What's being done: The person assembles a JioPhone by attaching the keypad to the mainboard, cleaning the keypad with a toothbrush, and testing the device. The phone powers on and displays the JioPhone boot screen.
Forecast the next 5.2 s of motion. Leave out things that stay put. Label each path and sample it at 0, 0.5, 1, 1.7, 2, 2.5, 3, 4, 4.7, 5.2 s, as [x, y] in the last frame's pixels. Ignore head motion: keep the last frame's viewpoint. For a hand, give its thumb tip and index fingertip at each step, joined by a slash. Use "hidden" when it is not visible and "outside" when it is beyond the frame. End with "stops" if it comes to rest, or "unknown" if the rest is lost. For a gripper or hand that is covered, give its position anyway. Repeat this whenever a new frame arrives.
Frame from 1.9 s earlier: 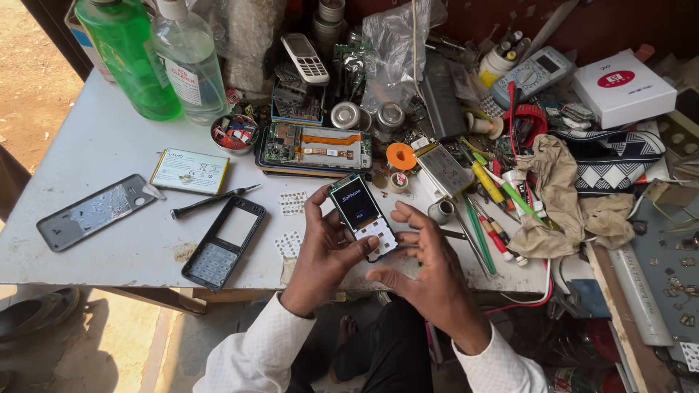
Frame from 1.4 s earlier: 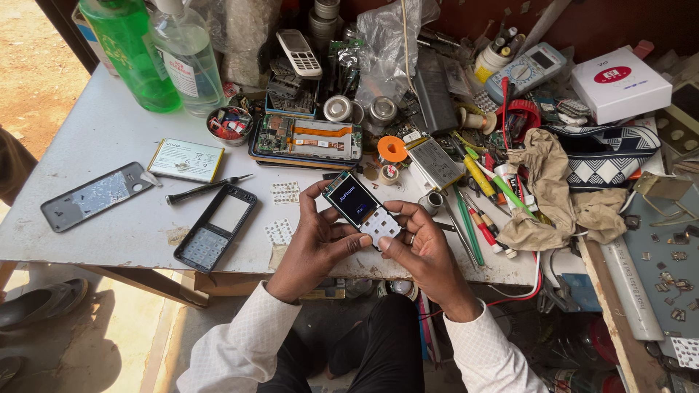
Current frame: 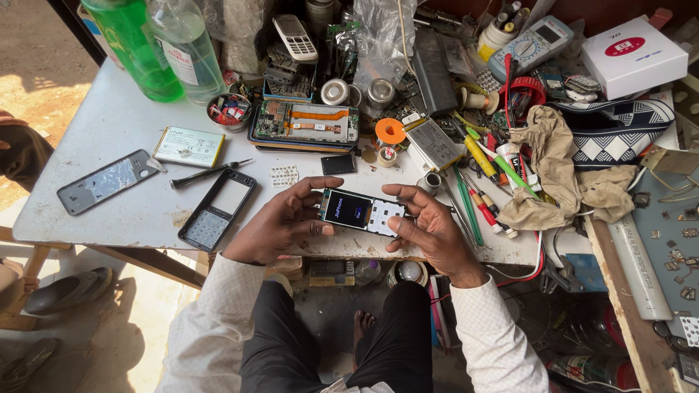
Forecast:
left hand: [333, 232]/[342, 180] [329, 207]/[336, 171] [347, 236]/[349, 203] [346, 236]/[346, 191] [346, 236]/[347, 193] [351, 234]/[349, 196] [352, 232]/[350, 195] [353, 234]/[349, 195] [351, 230]/[349, 189] [352, 229]/[352, 189]
right hand: [392, 222]/[384, 190] [373, 235]/[367, 219] [366, 233]/[367, 220] [365, 231]/[364, 221] [365, 233]/[365, 222] [366, 233]/[366, 223] [372, 170]/[369, 160] [351, 168]/[354, 168] [371, 227]/[373, 200] [368, 231]/[369, 220]

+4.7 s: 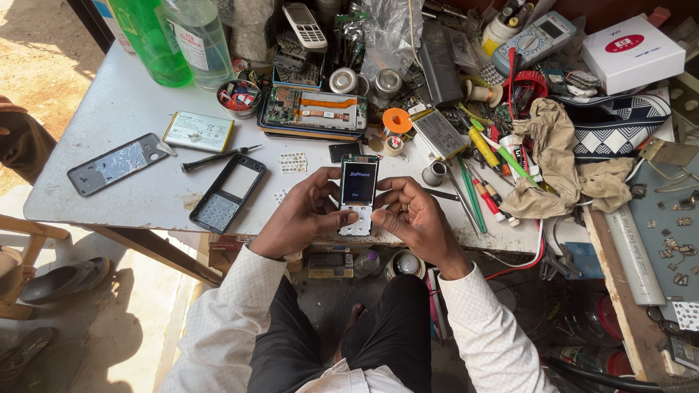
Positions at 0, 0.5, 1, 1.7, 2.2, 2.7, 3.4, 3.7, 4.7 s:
right hand: [375, 216]/[376, 190] [372, 221]/[373, 210] stops

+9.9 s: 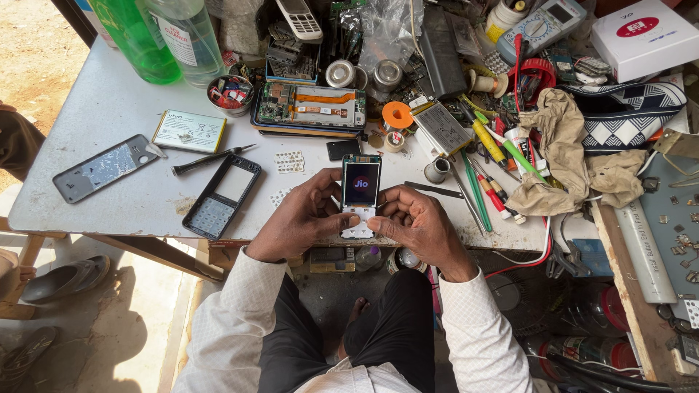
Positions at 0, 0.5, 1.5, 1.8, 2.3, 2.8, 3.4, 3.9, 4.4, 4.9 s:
caseless JioPhone with lit screen: [360, 195] [361, 195] [359, 194] [358, 195] [359, 195] [360, 195] [360, 194] [386, 180] [388, 179] [360, 196]
left hand: [356, 221]/[356, 179] [356, 221]/[356, 179] [355, 220]/[355, 178] [355, 221]/[356, 179] [355, 221]/[356, 179] [356, 221]/[356, 177] [356, 219]/[356, 178] [379, 206]/[377, 161] [382, 205]/[380, 161] [356, 222]/[358, 188]
right hand: [372, 225]/[376, 209] [371, 225]/[375, 210] [371, 224]/[375, 207] [371, 224]/[374, 207] [371, 224]/[374, 207] [371, 224]/[374, 208] [372, 222]/[374, 205] [397, 207]/[396, 192] [400, 202]/[398, 189] [373, 224]/[374, 210]

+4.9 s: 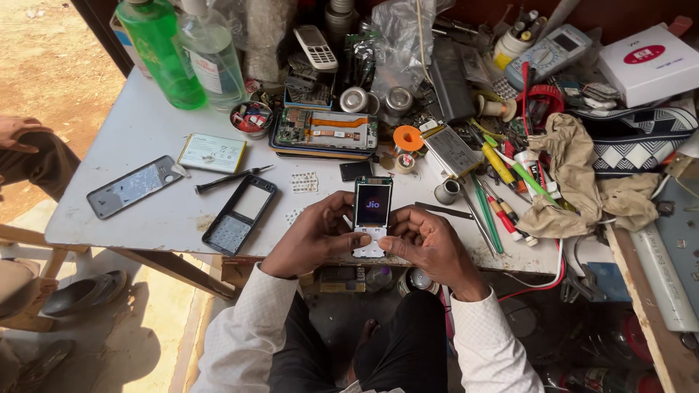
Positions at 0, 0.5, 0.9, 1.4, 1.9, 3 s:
caseless JioPhone with lit screen: [371, 216] [368, 215] [368, 214] [368, 214] [370, 216] [407, 189]
left hand: [367, 241]/[369, 208] [364, 238]/[366, 208] [366, 239]/[367, 206] [366, 239]/[366, 208] [366, 241]/[367, 208] [399, 217]/[397, 175]
right hand: [384, 244]/[385, 230] [378, 242]/[379, 230] [379, 242]/[380, 229] [380, 243]/[380, 230] [382, 242]/[382, 232] [418, 209]/[419, 198]

